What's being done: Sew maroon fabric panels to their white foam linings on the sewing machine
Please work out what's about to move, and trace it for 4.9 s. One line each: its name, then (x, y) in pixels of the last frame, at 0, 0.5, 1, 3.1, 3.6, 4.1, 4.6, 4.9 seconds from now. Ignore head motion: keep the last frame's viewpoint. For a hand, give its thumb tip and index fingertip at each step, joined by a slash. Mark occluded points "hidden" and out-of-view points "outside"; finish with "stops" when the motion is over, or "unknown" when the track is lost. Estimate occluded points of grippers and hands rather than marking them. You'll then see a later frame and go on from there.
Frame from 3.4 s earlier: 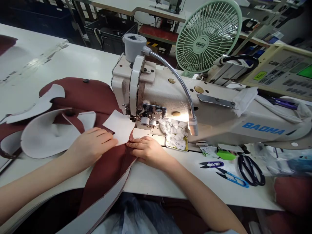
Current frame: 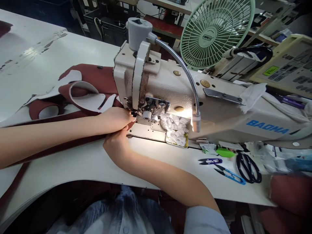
maroon fabric piece with white foam lining: (83, 104) (84, 104) (82, 107) (85, 110) (87, 114) (87, 117) (85, 115) (86, 112)
left hand: (125, 122)/(126, 123) (126, 121)/(125, 124) (132, 121)/(126, 126) (129, 123)/(130, 125) (123, 123)/(127, 125) (125, 126)/(126, 127) (123, 126)/(127, 127) (121, 130)/(126, 132)
right hand: (113, 138)/(115, 132) (113, 134)/(111, 131) (121, 134)/(120, 133) (104, 151)/(104, 155) (115, 150)/(109, 141) (124, 145)/(118, 139) (127, 140)/(124, 133) (126, 145)/(123, 136)

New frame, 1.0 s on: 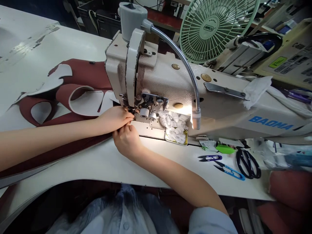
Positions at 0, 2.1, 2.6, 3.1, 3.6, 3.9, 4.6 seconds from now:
maroon fabric piece with white foam lining: (78, 105) (81, 108) (83, 113) (83, 115) (81, 113) (81, 110) (77, 112)
left hand: (130, 118)/(124, 124) (127, 121)/(129, 123) (121, 121)/(125, 123) (123, 124)/(124, 125) (121, 124)/(126, 125) (119, 129)/(124, 130) (121, 126)/(126, 125)
right hand: (119, 132)/(119, 131) (102, 150)/(102, 154) (113, 149)/(107, 139) (122, 144)/(117, 137) (126, 138)/(122, 132) (124, 144)/(122, 134) (125, 144)/(122, 134)

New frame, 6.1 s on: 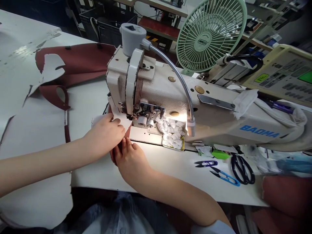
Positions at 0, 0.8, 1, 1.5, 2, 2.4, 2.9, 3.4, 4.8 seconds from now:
maroon fabric piece with white foam lining: (58, 101) (69, 99) (73, 99) (77, 98) (78, 96) stops
left hand: (114, 134)/(116, 136) (118, 127)/(121, 131) (120, 128)/(122, 130) (120, 129)/(122, 131) (121, 127)/(124, 130) (121, 124)/(126, 129) (123, 122)/(126, 126) (124, 119)/(125, 122) (125, 122)/(128, 123)
right hand: (119, 156)/(118, 143) (123, 144)/(121, 141) (123, 146)/(121, 146) (124, 141)/(122, 139) (126, 138)/(124, 135) (134, 136)/(126, 131) (134, 132)/(131, 127) (131, 133)/(128, 126) (132, 132)/(128, 126)

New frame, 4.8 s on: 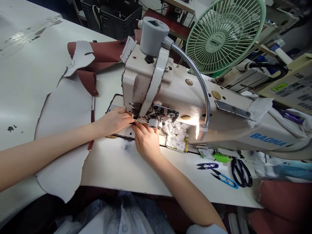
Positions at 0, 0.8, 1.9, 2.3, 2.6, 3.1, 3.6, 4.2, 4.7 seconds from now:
maroon fabric piece with white foam lining: (82, 91) (78, 86) (76, 72) outside (57, 126) (58, 122) (66, 114) (65, 110) (66, 109)
left hand: (130, 121)/(133, 122) (131, 117)/(132, 120) (69, 77)/(48, 78) (73, 108)/(74, 116) (120, 106)/(121, 109) (118, 130)/(126, 127) (126, 119)/(132, 119) stops
right hand: (137, 132)/(132, 126) (137, 132)/(133, 126) (137, 132)/(133, 126) (136, 133)/(131, 126) (129, 143)/(122, 135) (125, 144)/(121, 139) (135, 133)/(131, 129) stops

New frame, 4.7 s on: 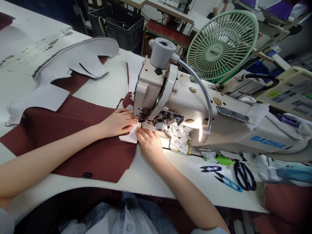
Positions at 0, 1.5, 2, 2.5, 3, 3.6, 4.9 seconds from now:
maroon fabric piece with white foam lining: (78, 114) (92, 104) (94, 104) (97, 101) stops
left hand: (131, 124)/(137, 124) (133, 130)/(140, 129) (133, 125)/(139, 126) (135, 122)/(138, 125) (137, 125)/(137, 127) (136, 123)/(138, 125) (136, 125)/(133, 128)
right hand: (139, 137)/(135, 132) (136, 141)/(132, 139) (135, 142)/(132, 139) (135, 141)/(130, 137) (136, 139)/(132, 132) (136, 140)/(132, 133) (133, 143)/(130, 133)

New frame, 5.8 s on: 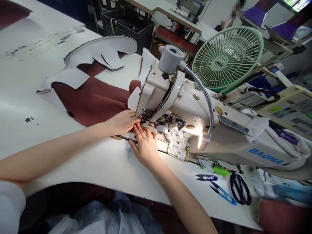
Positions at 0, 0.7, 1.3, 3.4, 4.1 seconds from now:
maroon fabric piece with white foam lining: (100, 96) (96, 90) (78, 110) outside outside
left hand: (134, 122)/(135, 125) (116, 99)/(122, 102) (1, 86)/(6, 81) outside outside
right hand: (129, 140)/(133, 126) (134, 138)/(132, 125) (120, 160)/(116, 147) outside outside

